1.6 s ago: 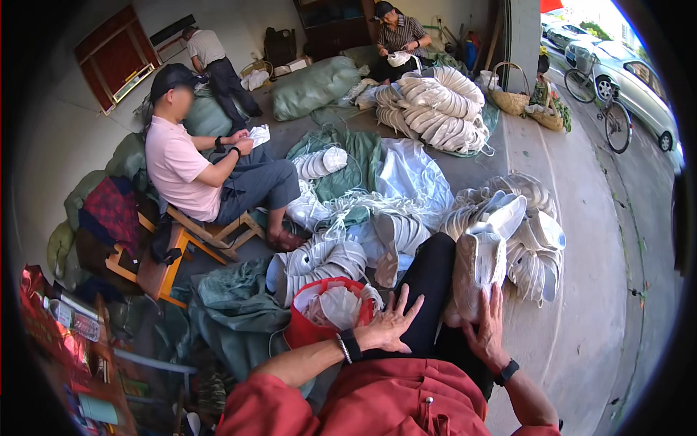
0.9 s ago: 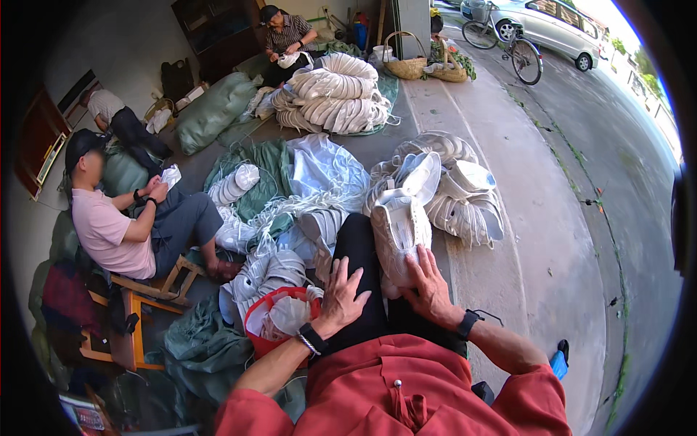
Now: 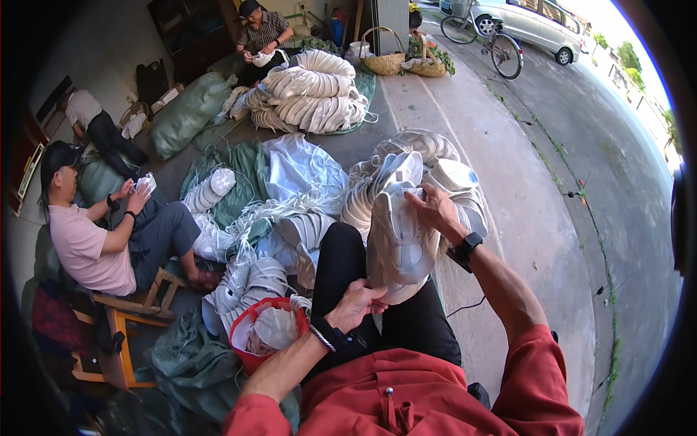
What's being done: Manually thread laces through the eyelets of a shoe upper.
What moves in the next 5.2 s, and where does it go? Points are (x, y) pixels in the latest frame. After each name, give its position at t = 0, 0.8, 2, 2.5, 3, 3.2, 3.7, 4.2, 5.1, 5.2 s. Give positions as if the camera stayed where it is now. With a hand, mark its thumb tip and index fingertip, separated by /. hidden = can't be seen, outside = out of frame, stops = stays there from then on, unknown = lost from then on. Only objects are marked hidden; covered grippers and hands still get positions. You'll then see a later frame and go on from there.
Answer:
stack of white shoe uppers: (401, 245) (396, 250) (390, 253) (389, 255) (383, 240) hidden hidden hidden (391, 243) (392, 243)
small bunch of white laces: (301, 302) (301, 302) (301, 302) (301, 302) (301, 302) (301, 302) (301, 302) (289, 307) (286, 296) (286, 296)
left hand: (383, 288)/(382, 286) (393, 289)/(388, 290) (287, 281)/(296, 280) (236, 291)/(240, 290) (290, 260)/(282, 258) (297, 232)/(288, 227) (315, 277)/(305, 278) (277, 320)/(276, 319) (264, 320)/(251, 324) (269, 330)/(265, 334)
right hand: (409, 196)/(420, 197) (400, 210)/(410, 201) (393, 219)/(402, 202) (396, 225)/(405, 201) (391, 228)/(410, 201) unknown

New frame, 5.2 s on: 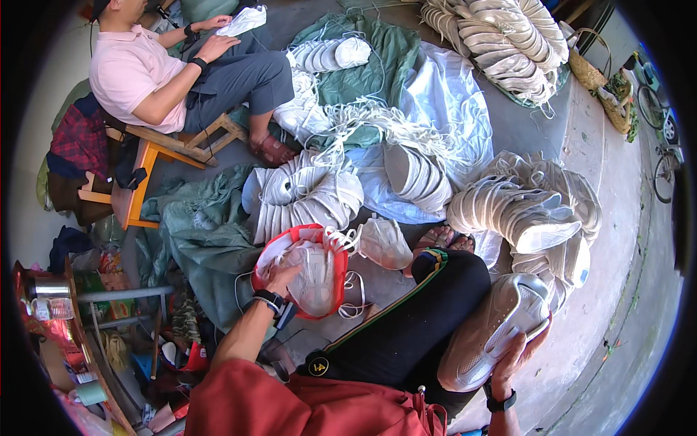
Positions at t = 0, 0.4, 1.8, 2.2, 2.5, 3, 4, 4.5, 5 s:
stack of white shoe uppers: (495, 330) hidden (516, 361) (517, 310) (508, 320) (483, 336) (487, 329) stops
large bundle of white laces: (383, 122) (383, 122) (399, 141) (407, 122) (348, 106) (293, 119) (401, 341) (388, 352) (387, 369)
single white lace: hidden hidden hidden hidden hidden hidden (463, 415) (472, 415) outside
left hand: (303, 267)/(297, 261) (296, 264)/(307, 253) (434, 164)/(439, 140) (407, 114)/(401, 108) (340, 66)/(334, 60) (243, 67)/(259, 42) (424, 413)/(435, 404) (428, 428)/(454, 410) outside/(462, 435)

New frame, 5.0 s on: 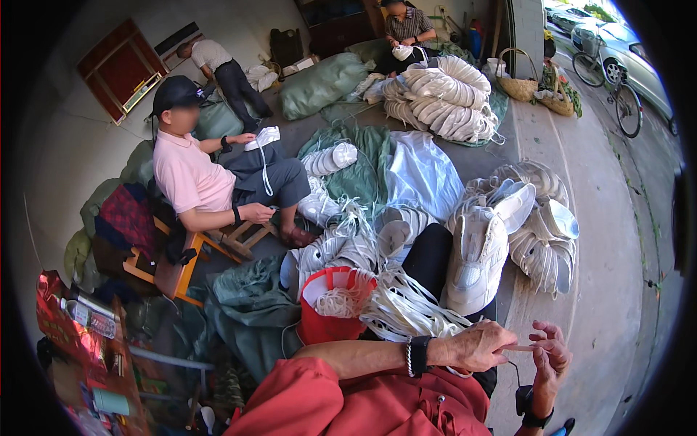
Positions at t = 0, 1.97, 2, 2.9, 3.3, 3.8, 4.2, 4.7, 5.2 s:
large bundle of white laces: (414, 314) (400, 305) stops
single white lace: (521, 348) (543, 328) (546, 328) (552, 328) (510, 334) (507, 340) (528, 323) (504, 337) (533, 329)
left hand: (501, 361)/(507, 345) (489, 345)/(478, 343) (489, 346)/(477, 344) (483, 339)/(476, 338) (506, 341)/(495, 340) (503, 344)/(492, 341) (482, 334)/(476, 334) (500, 338)/(489, 337) (488, 341)/(478, 339)
right hand: (538, 347)/(533, 347) (595, 313)/(589, 311) (600, 312)/(595, 308) (619, 312)/(615, 306) (512, 346)/(511, 319) (506, 346)/(502, 342) (575, 314)/(566, 313) (501, 346)/(499, 341) (577, 319)/(571, 314)

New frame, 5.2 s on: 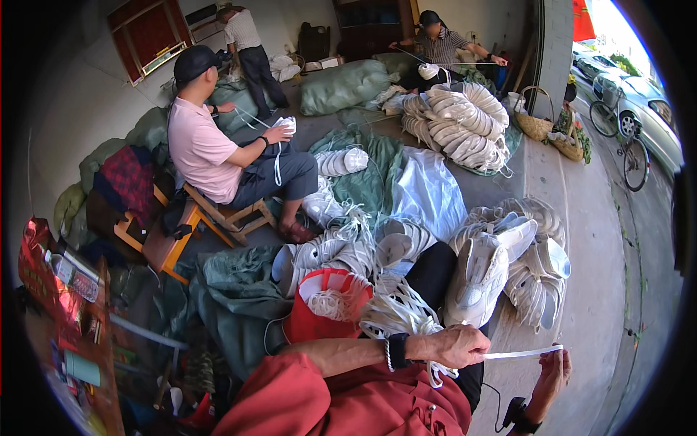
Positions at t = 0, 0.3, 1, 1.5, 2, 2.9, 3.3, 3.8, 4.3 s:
single white lace: (523, 353) (523, 352) (488, 351) (488, 353) (501, 349) (488, 351) (497, 354) (499, 347) (489, 359)
left hand: (482, 359)/(473, 355) (483, 356)/(476, 355) (487, 352)/(478, 349) (484, 356)/(480, 352) (480, 359)/(473, 355) (486, 365)/(498, 346) (486, 359)/(476, 356) (492, 344)/(483, 345) (483, 357)/(476, 358)
right hand: (562, 350)/(557, 344) (560, 346)/(554, 340) (517, 345)/(517, 334) (485, 361)/(491, 335) (520, 348)/(516, 353) (483, 362)/(480, 364) (510, 356)/(505, 360) (508, 359)/(507, 353) (488, 364)/(486, 362)

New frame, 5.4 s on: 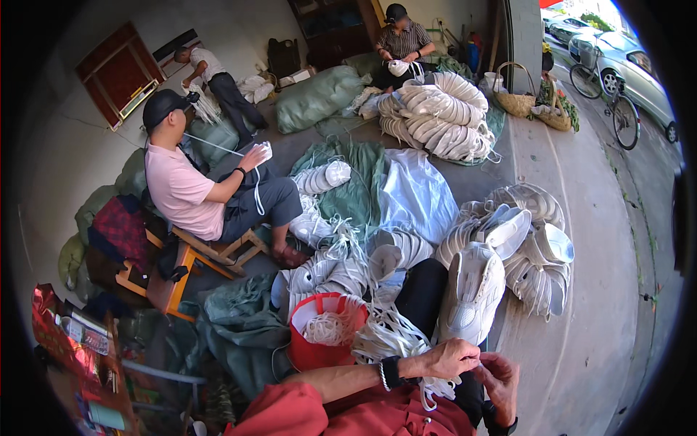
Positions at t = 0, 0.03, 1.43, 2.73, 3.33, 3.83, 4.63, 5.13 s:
large bundle of white laces: (394, 343) (395, 341) (425, 348) stops
single white lace: (479, 362) (480, 360) (474, 308) stops
left hand: (477, 363)/(470, 365) (478, 361)/(470, 364) (467, 315)/(445, 324) stops
right hand: (477, 367)/(478, 360) (477, 365)/(478, 358) (488, 308)/(484, 310) stops

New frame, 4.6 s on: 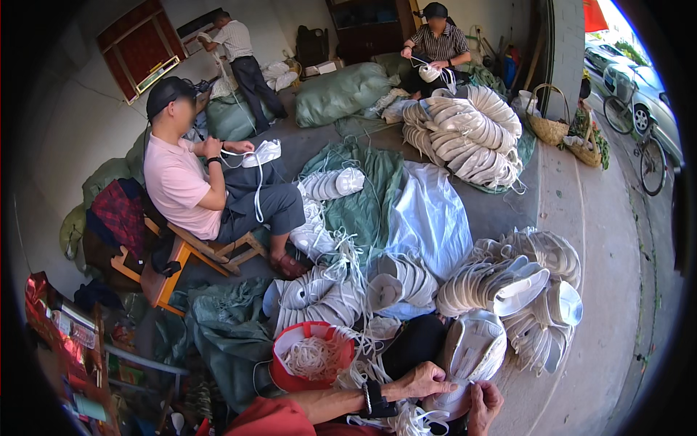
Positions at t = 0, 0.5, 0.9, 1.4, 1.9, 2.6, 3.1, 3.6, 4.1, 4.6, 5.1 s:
stack of white shoe uppers: (469, 360) (469, 360) (469, 360) (470, 360) (470, 360) (469, 362) (464, 367) (462, 369) (471, 370) (479, 377) (476, 371)
left hand: (456, 386)/(433, 392) (456, 386)/(433, 392) (455, 388)/(433, 391) (457, 386)/(434, 392) (455, 386)/(433, 392) (455, 389)/(431, 391) (446, 393)/(426, 395) (446, 373)/(438, 382) (455, 377)/(447, 385) (467, 385)/(457, 392) (468, 380)/(455, 390)

